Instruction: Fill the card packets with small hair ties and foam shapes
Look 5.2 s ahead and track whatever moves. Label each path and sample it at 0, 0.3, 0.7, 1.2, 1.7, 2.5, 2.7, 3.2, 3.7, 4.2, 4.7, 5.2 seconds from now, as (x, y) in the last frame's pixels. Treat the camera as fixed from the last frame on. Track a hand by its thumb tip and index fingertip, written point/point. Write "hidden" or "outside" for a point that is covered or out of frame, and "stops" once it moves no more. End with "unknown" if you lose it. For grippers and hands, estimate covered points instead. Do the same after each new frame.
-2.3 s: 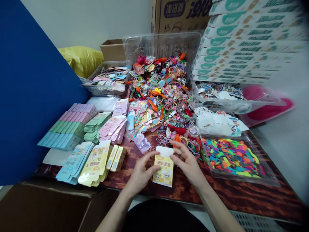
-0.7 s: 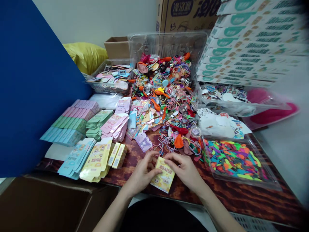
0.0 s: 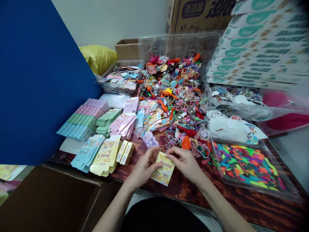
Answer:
yellow card packet: (163, 169) (159, 171) (158, 173) (133, 156) stops
yellow card packet: (106, 155) (106, 155) (106, 155) (99, 158) (111, 151) (159, 163) (161, 165) (167, 169) (173, 167) (170, 170) (168, 170) (170, 175)
left hand: (163, 165)/(161, 151) (158, 166)/(155, 151) (157, 164)/(159, 158) (123, 152)/(123, 142) (107, 148)/(106, 144) (165, 160)/(171, 160) (175, 173)/(175, 162) (171, 166)/(173, 164) (166, 160)/(162, 148) (166, 163)/(166, 156) (164, 163)/(166, 154) (167, 166)/(167, 156)
right hand: (167, 154)/(167, 158) (164, 157)/(161, 160) (162, 162)/(157, 159) (144, 153)/(136, 147) (143, 148)/(138, 143) (167, 155)/(167, 142) (170, 157)/(165, 153) (177, 158)/(170, 153) (180, 154)/(180, 153) (178, 158)/(178, 155) (178, 159)/(174, 157) (175, 158)/(177, 159)

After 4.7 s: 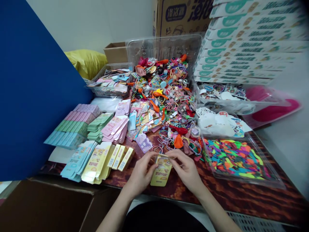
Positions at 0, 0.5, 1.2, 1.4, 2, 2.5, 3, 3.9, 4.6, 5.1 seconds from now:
yellow card packet: (162, 171) (164, 176) (162, 179) (162, 180) (165, 181) (162, 158) (154, 160) (154, 157) (157, 156) (157, 157)
purple cartoon card: (144, 143) (144, 143) (144, 143) (144, 143) (144, 143) (144, 143) (140, 143) (165, 147) (160, 153) hidden
red balloon: (179, 130) (179, 130) (179, 130) (179, 130) (179, 130) (179, 130) (179, 130) (179, 130) (179, 130) (206, 134)
left hand: (157, 164)/(158, 155) (160, 167)/(160, 156) (159, 169)/(159, 158) (158, 169)/(158, 155) (159, 168)/(159, 150) (159, 167)/(153, 146) (154, 170)/(150, 150) (154, 164)/(152, 148) (155, 165)/(153, 148) (157, 165)/(154, 149)
right hand: (169, 159)/(166, 157) (166, 158)/(169, 159) (166, 160)/(165, 164) (168, 162)/(164, 164) (170, 166)/(165, 156) (167, 153)/(165, 148) (145, 142)/(144, 132) (172, 144)/(175, 142) (172, 140)/(169, 142) (198, 126)/(201, 129)

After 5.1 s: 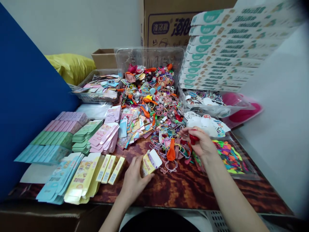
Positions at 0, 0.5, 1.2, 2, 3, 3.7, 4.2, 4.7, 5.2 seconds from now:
yellow card packet: (149, 164) (150, 165) (151, 165) (150, 166) (155, 162) (158, 166) (160, 163) (159, 165) (160, 165)
red balloon: (193, 138) (183, 143) (167, 152) (152, 159) hidden hidden hidden hidden hidden
left hand: (150, 172)/(146, 155) (151, 174)/(146, 156) (152, 174)/(150, 156) (150, 173)/(148, 157) (154, 168)/(151, 152) (157, 172)/(154, 155) (160, 170)/(157, 154) (157, 174)/(155, 156) (159, 173)/(156, 155)
right hand: (186, 130)/(188, 134) (170, 131)/(170, 133) (158, 155)/(163, 158) (160, 157)/(156, 161) (163, 170)/(156, 163) (202, 122)/(203, 124) (203, 124)/(202, 121) (221, 127)/(215, 126) (204, 148)/(205, 151)

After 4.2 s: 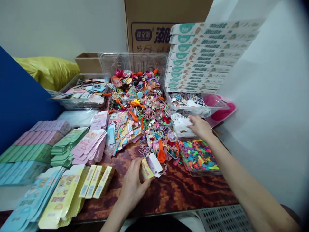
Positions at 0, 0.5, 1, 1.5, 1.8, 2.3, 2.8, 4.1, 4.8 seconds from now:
yellow card packet: (149, 168) (147, 170) (148, 170) (146, 169) (147, 169) (151, 169) (146, 170) (151, 175) (145, 179)
small purple balloon: hidden hidden hidden (196, 141) (195, 144) (190, 147) hidden hidden hidden
left hand: (149, 176)/(145, 159) (146, 180)/(143, 161) (147, 178)/(144, 160) (146, 178)/(142, 159) (146, 179)/(143, 160) (151, 178)/(148, 160) (145, 178)/(143, 160) (146, 177)/(143, 163) (142, 177)/(138, 162)
right hand: (188, 125)/(187, 122) (201, 128)/(197, 127) (190, 148)/(190, 151) (196, 142)/(199, 145) (193, 145)/(198, 147) (189, 148)/(192, 149) (155, 164)/(149, 161) (155, 164)/(153, 162) (147, 168)/(148, 169)

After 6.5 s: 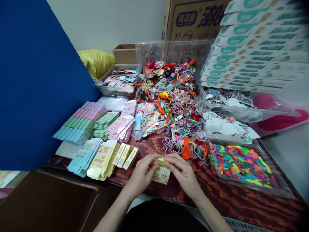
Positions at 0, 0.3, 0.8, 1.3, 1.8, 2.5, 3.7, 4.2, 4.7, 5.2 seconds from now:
yellow card packet: (162, 171) (157, 171) (160, 178) (161, 177) (151, 164) (137, 158) stops
yellow card packet: (101, 159) (101, 159) (101, 159) (101, 159) (101, 159) (106, 152) (102, 150) (137, 148) (150, 165) (167, 173)
flat yellow card packet: hidden hidden hidden hidden hidden hidden hidden (131, 159) (122, 162) (122, 162)
left hand: (159, 166)/(162, 157) (153, 167)/(155, 155) (157, 171)/(158, 156) (159, 170)/(164, 162) (149, 163)/(154, 156) (107, 152)/(105, 148) (112, 145)/(106, 148) (137, 144)/(134, 142) (157, 160)/(162, 157) (175, 178)/(172, 171)
right hand: (167, 164)/(162, 160) (161, 161)/(156, 160) (161, 164)/(159, 168) (165, 165)/(160, 166) (156, 162)/(150, 159) (147, 167)/(142, 164) (144, 165)/(139, 158) (139, 152)/(138, 153) (157, 160)/(156, 150) (175, 161)/(177, 168)

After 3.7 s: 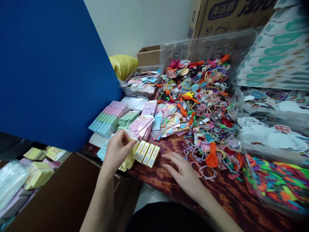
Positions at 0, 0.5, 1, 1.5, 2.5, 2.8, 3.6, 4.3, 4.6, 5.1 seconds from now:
yellow card packet: (127, 143) (160, 145) (171, 165) (191, 176) (202, 172) (201, 175) (197, 180) (197, 184) (191, 163) (186, 159)
flat yellow card packet: hidden (150, 156) (142, 157) stops
left hand: (136, 140)/(130, 142) (159, 142)/(156, 139) (180, 161)/(184, 160) (200, 184)/(195, 176) (190, 169)/(189, 155) (190, 170)/(191, 161) (189, 172)/(191, 157) (189, 170)/(192, 161) (194, 175)/(184, 148) (184, 171)/(180, 149)
right hand: (164, 164)/(160, 156) (160, 151)/(159, 151) (179, 161)/(178, 152) (200, 165)/(203, 174) (206, 161)/(204, 158) (208, 162)/(206, 156) (202, 165)/(201, 168) (202, 171)/(195, 165) (198, 159)/(194, 153) (178, 124)/(181, 126)

